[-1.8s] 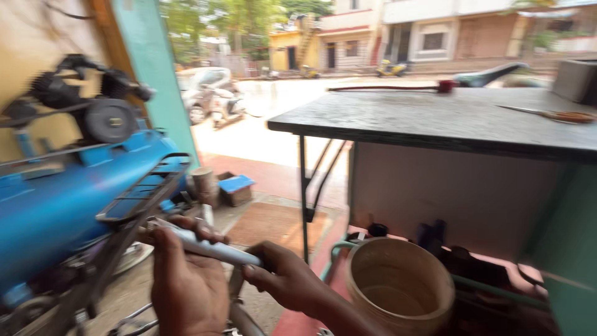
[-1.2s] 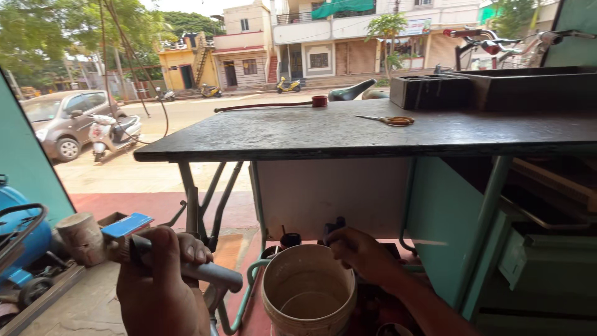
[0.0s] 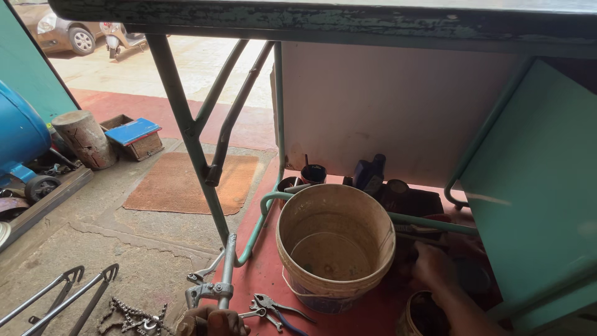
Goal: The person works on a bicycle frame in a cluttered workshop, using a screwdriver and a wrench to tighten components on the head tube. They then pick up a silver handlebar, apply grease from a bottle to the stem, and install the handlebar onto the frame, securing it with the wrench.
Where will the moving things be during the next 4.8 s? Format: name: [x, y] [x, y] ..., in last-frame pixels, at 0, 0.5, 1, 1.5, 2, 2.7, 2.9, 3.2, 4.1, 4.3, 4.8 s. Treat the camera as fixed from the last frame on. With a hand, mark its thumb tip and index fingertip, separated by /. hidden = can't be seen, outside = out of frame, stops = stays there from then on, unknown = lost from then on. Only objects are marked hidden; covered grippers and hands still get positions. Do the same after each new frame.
silver bicycle handlebar with stem: [215, 319] [121, 333] outside hidden outside hidden hidden hidden hidden hidden hidden
brown squeeze bottle with black nozzle: hidden [359, 241] outside hidden hidden hidden outside outside outside outside outside
left hand: [213, 295]/[219, 300] [124, 303]/[128, 305] outside unknown
right hand: [416, 257]/[413, 243] [353, 272]/[374, 224] outside/[6, 308] unknown

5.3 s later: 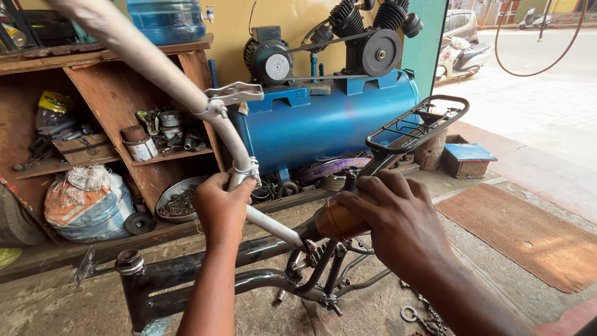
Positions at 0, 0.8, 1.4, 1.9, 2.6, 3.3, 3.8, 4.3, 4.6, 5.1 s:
silver bicycle handlebar with stem: [243, 173] [238, 168] [238, 168] [235, 168] [228, 167] [227, 166] stops
brown squeeze bottle with black nozzle: [340, 220] [341, 217] [341, 216] [341, 210] [338, 209] [342, 208] [339, 211] [358, 206] [349, 209] [343, 215]
left hand: [252, 180]/[246, 181] [246, 180]/[242, 179] [246, 180]/[240, 180] [244, 181]/[241, 180] [239, 179]/[234, 177] [239, 177]/[234, 174] [239, 177]/[234, 177] [237, 173]/[233, 175] stops
right hand: [372, 219]/[337, 192] [369, 215]/[335, 188] [369, 216]/[337, 188] [373, 208]/[338, 182] [367, 209]/[332, 179] [374, 206]/[336, 177] [368, 214]/[334, 182] [389, 208]/[356, 173] [386, 210]/[347, 178] [373, 216]/[342, 186]

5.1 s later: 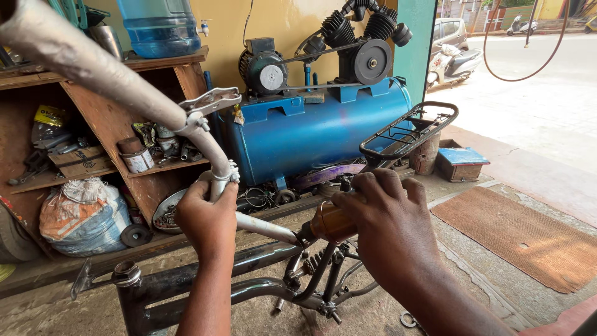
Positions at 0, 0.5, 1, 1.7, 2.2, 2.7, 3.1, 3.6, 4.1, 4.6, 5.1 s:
silver bicycle handlebar with stem: [224, 172] [204, 172] [196, 175] [204, 170] [206, 156] [84, 185] [65, 155] [76, 163] [28, 189] [57, 187] [62, 195]
brown squeeze bottle with black nozzle: [336, 220] [363, 198] [380, 182] outside hidden hidden hidden hidden hidden hidden hidden
left hand: [233, 183]/[224, 184] [216, 179]/[208, 173] [217, 179]/[199, 165] [220, 164]/[224, 171] [219, 159]/[231, 161] [82, 203]/[134, 181] [24, 262]/[48, 242] [90, 268]/[90, 248] [99, 263]/[98, 247] [101, 270]/[109, 271] [102, 265]/[110, 259]
right hand: [365, 221]/[334, 192] [367, 232]/[370, 170] [371, 216]/[393, 161] outside [547, 100]/[531, 120] [101, 225]/[109, 243] [81, 193]/[100, 185] [103, 188]/[118, 173] [58, 200]/[68, 164] [62, 195]/[68, 173] [66, 205]/[80, 180]

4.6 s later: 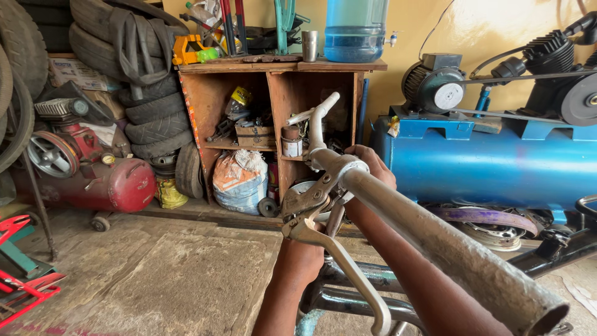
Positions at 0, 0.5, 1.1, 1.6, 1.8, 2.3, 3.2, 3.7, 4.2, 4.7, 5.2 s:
silver bicycle handlebar with stem: [322, 159] [321, 166] [311, 194] [300, 201] [299, 201] [297, 199] [296, 200] [296, 200] [296, 200] [296, 200] [290, 198]
silver open-ended wrench: hidden hidden hidden hidden hidden hidden hidden outside outside outside [564, 249]
left hand: [321, 237]/[322, 241] [323, 233]/[326, 231] [264, 220]/[276, 216] [303, 224]/[307, 202] [306, 227]/[308, 205] [307, 221]/[307, 200] [434, 285]/[434, 292] outside outside outside [275, 252]/[286, 252]
right hand: [336, 167]/[347, 150] [332, 176]/[346, 158] [336, 211]/[339, 176] [341, 222]/[338, 202] [343, 204]/[335, 190] [349, 190]/[346, 186] [537, 235]/[519, 250] outside outside unknown

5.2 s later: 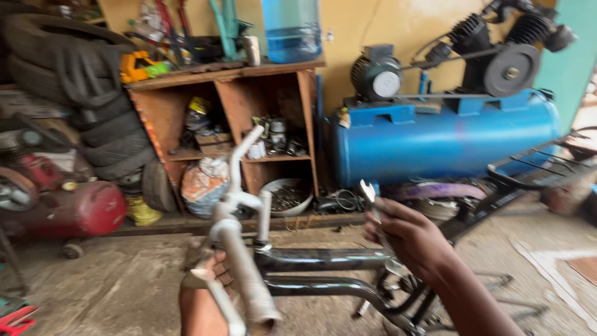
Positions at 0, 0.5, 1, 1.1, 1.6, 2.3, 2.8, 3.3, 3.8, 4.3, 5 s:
silver open-ended wrench: [377, 217] [314, 163] [280, 169] [276, 171] [291, 184] [263, 215] [266, 140] [277, 172] [244, 168] [269, 171] [279, 174]
left hand: [204, 252]/[218, 252] [186, 229]/[206, 206] [212, 233]/[215, 215] [213, 232]/[217, 211] [212, 228]/[215, 208] [214, 227]/[215, 208] [215, 229]/[219, 208] [216, 230]/[217, 209] [219, 233]/[217, 212] [219, 229]/[216, 213] [213, 232]/[213, 212]
right hand: [390, 219]/[377, 202] [315, 156]/[301, 163] [290, 157]/[280, 170] [285, 156]/[278, 171] [306, 173]/[297, 186] [257, 188]/[258, 188] [257, 136]/[258, 151] [278, 164]/[274, 169] [253, 177]/[249, 173] [269, 163]/[261, 166] [279, 169]/[275, 172]

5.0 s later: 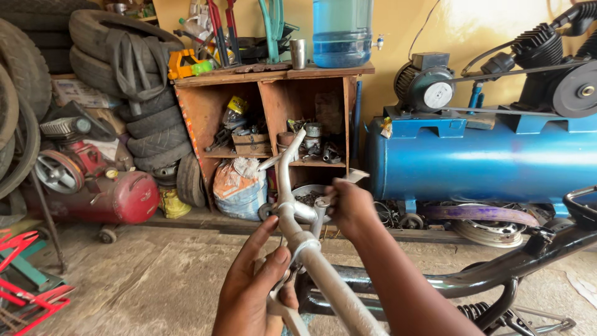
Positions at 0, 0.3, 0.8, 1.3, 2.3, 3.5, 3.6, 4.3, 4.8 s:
silver open-ended wrench: [341, 188] [343, 226] [349, 195] [361, 226] [368, 220] [350, 196] [363, 210] [353, 201] [345, 194]
right hand: [336, 180]/[332, 184] [341, 212]/[341, 212] [356, 184]/[343, 182] [356, 207]/[345, 207] [368, 209]/[356, 210] [352, 185]/[349, 187] [366, 200]/[359, 198] [373, 190]/[356, 187] [359, 184]/[352, 188]

